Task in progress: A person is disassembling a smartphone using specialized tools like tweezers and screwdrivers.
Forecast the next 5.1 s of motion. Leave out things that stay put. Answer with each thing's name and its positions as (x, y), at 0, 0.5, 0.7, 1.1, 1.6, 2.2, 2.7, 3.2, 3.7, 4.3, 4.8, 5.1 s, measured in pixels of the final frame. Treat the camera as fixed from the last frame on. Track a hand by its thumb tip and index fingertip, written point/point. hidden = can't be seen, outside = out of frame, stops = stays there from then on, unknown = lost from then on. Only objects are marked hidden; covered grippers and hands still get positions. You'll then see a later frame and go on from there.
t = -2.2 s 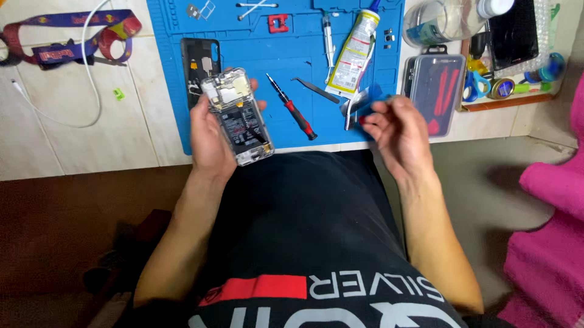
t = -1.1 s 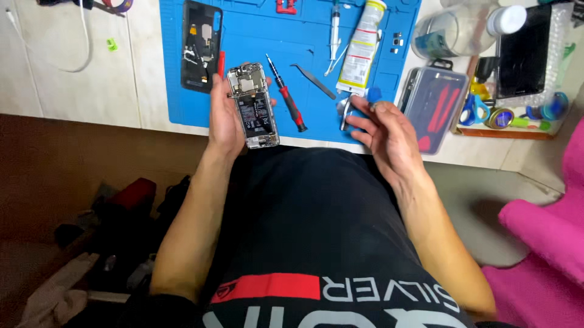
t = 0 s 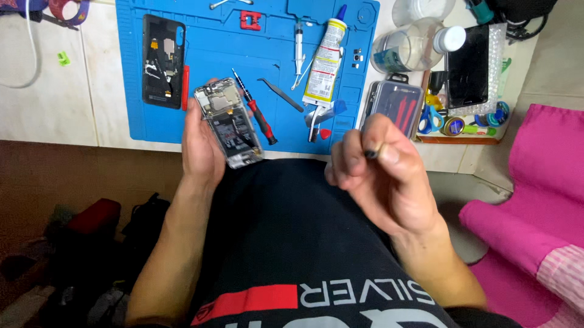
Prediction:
opened smartphone with exposed battery: (229, 123) (283, 139) (299, 146) (291, 141) (299, 148) (301, 142) (291, 130) (289, 146) (286, 154) (289, 156) (298, 153) (295, 151)
tiny black camera module: (371, 153) (368, 123) (369, 119) (361, 109) (323, 98) (315, 89) hidden hidden hidden hidden hidden hidden
left hand: (190, 100)/(217, 79) (219, 95)/(273, 49) (238, 98)/(299, 47) (232, 111)/(292, 43) (258, 126)/(315, 61) (267, 115)/(316, 57) (258, 110)/(294, 46) (252, 116)/(290, 53) (252, 129)/(288, 66) (263, 132)/(290, 69) (273, 124)/(298, 68) (271, 119)/(297, 68)
right hand: (380, 151)/(372, 154) (375, 123)/(367, 133) (376, 119)/(370, 126) (376, 111)/(373, 109) (327, 110)/(340, 101) (328, 94)/(329, 87) (308, 106)/(309, 77) (295, 111)/(302, 82) (299, 116)/(303, 92) (302, 121)/(303, 95) (305, 100)/(312, 95) (303, 93)/(313, 95)

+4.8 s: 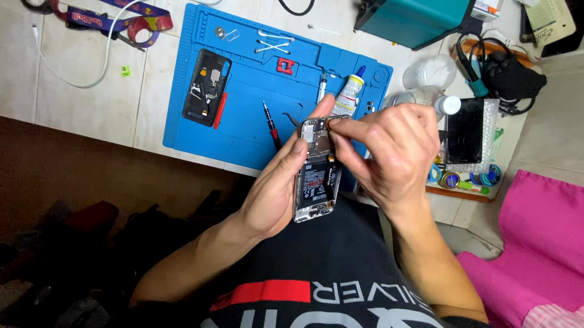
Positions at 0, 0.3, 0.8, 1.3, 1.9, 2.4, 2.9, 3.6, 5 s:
opened smartphone with exposed battery: (318, 169) (315, 168) (294, 173) (266, 169) (246, 156) (241, 147) (249, 142) (254, 142) (239, 126)
tiny black camera module: hidden hidden hidden hidden hidden hidden (274, 100) (309, 106) (336, 133)
left hand: (304, 142)/(328, 103) (302, 137)/(326, 104) (281, 143)/(303, 110) (253, 135)/(284, 108) (240, 123)/(270, 97) (235, 113)/(266, 90) (240, 109)/(268, 84) (235, 99)/(281, 88) (216, 84)/(254, 68)
right hand: (331, 127)/(337, 125) (330, 122)/(337, 126) (306, 129)/(313, 131) (283, 126)/(291, 128) (267, 113)/(276, 120) (261, 104)/(269, 110) (279, 101)/(282, 102) (313, 110)/(311, 114) (341, 134)/(343, 144)

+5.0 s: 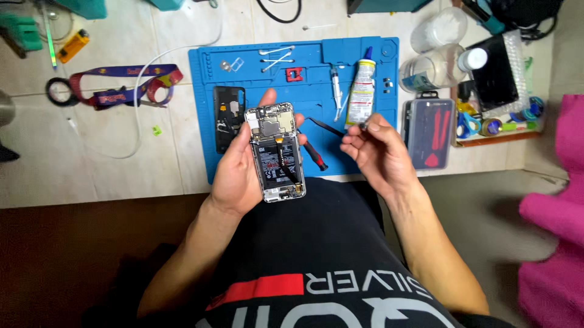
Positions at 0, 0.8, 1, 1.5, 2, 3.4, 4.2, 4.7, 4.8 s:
opened smartphone with exposed battery: (276, 152) (306, 157) (309, 158) (317, 156) (323, 158) (322, 151) stops
tiny black camera module: (363, 126) (381, 124) (407, 124) hidden hidden (398, 101) hidden hidden hidden
left hand: (246, 123)/(272, 94) (282, 128)/(300, 98) (284, 131)/(303, 103) (293, 130)/(307, 104) (298, 136)/(309, 109) (296, 130)/(310, 103) stops
right hand: (369, 125)/(374, 134) (382, 124)/(389, 129) (406, 126)/(410, 124) (390, 117)/(395, 112) (398, 112)/(400, 109) (401, 104)/(407, 99) (399, 111)/(402, 106) (391, 116)/(392, 111) (390, 116)/(389, 110)

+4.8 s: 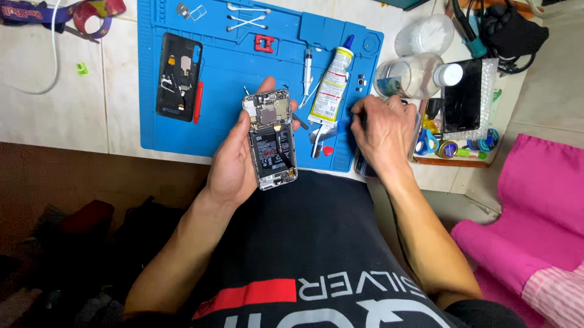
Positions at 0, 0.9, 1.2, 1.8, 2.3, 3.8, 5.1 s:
opened smartphone with exposed battery: (271, 139) (259, 145) (226, 145) (170, 128) (153, 101) (223, 125) (232, 115)
tiny black camera module: hidden (333, 121) (289, 110) (222, 55) hidden (204, 39) (204, 39)
left hand: (245, 110)/(270, 84) (235, 119)/(258, 92) (201, 118)/(225, 92) (142, 94)/(177, 72) (124, 63)/(161, 42) (205, 101)/(224, 87) (208, 97)/(224, 86)
right hand: (358, 117)/(358, 111) (340, 123)/(336, 115) (291, 118)/(295, 106) (226, 58)/(227, 50) (219, 49)/(219, 44) (224, 116)/(228, 130) (250, 118)/(249, 118)

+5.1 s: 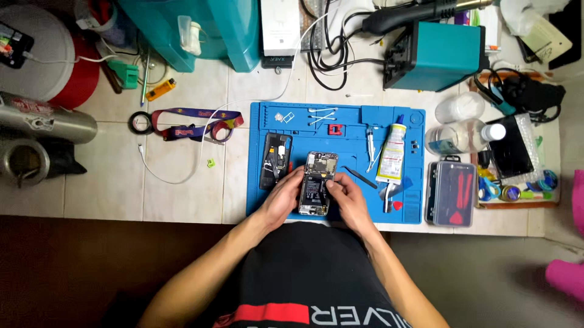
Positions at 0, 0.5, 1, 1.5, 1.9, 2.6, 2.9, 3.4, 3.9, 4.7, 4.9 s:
opened smartphone with exposed battery: (317, 183) (342, 190) (351, 195) (337, 199) (366, 211) (363, 211) (367, 206) (365, 194) stops
left hand: (304, 171)/(307, 162) (316, 173)/(324, 158) (334, 185)/(349, 159) (317, 182)/(320, 179) (353, 206)/(347, 185) (359, 211)/(343, 182) (357, 203)/(346, 179) (344, 185)/(341, 177) (342, 182)/(340, 175) (330, 163)/(324, 178) (336, 165)/(329, 176)
right hand: (329, 183)/(328, 184) (360, 188)/(358, 188) (365, 195)/(362, 192) (359, 204)/(356, 200) (385, 206)/(364, 191) (378, 199)/(350, 189) (383, 196)/(357, 186) (387, 195)/(379, 190) (387, 196)/(384, 196) (383, 194)/(380, 196) (383, 191)/(376, 192)

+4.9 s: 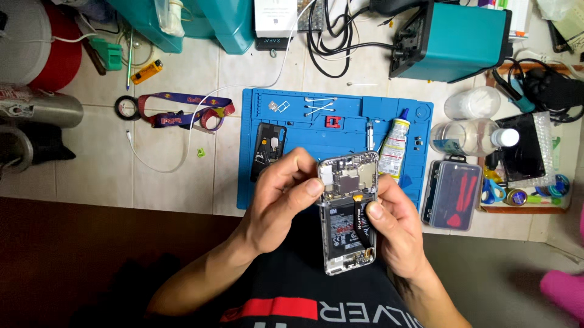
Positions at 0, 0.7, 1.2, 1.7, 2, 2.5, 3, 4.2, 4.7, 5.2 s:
opened smartphone with exposed battery: (349, 212) (355, 219) (355, 221) (353, 215) (345, 189) (338, 208) (337, 216) (343, 214) (345, 214) (340, 206)
left hand: (318, 183)/(311, 192) (323, 194)/(327, 190) (325, 197)/(326, 193) (321, 189)/(328, 182) (313, 157)/(324, 167) (305, 163)/(307, 179) (302, 175)/(306, 186) (306, 180)/(309, 188) (309, 186)/(305, 194) (306, 162)/(302, 179)
right hand: (372, 206)/(366, 204) (369, 201)/(348, 204) (368, 202)/(342, 202) (365, 196)/(341, 194) (367, 183)/(357, 177) (366, 220)/(357, 203) (369, 219)/(357, 208) (375, 215)/(358, 205) (374, 208)/(350, 190) (367, 202)/(356, 201)

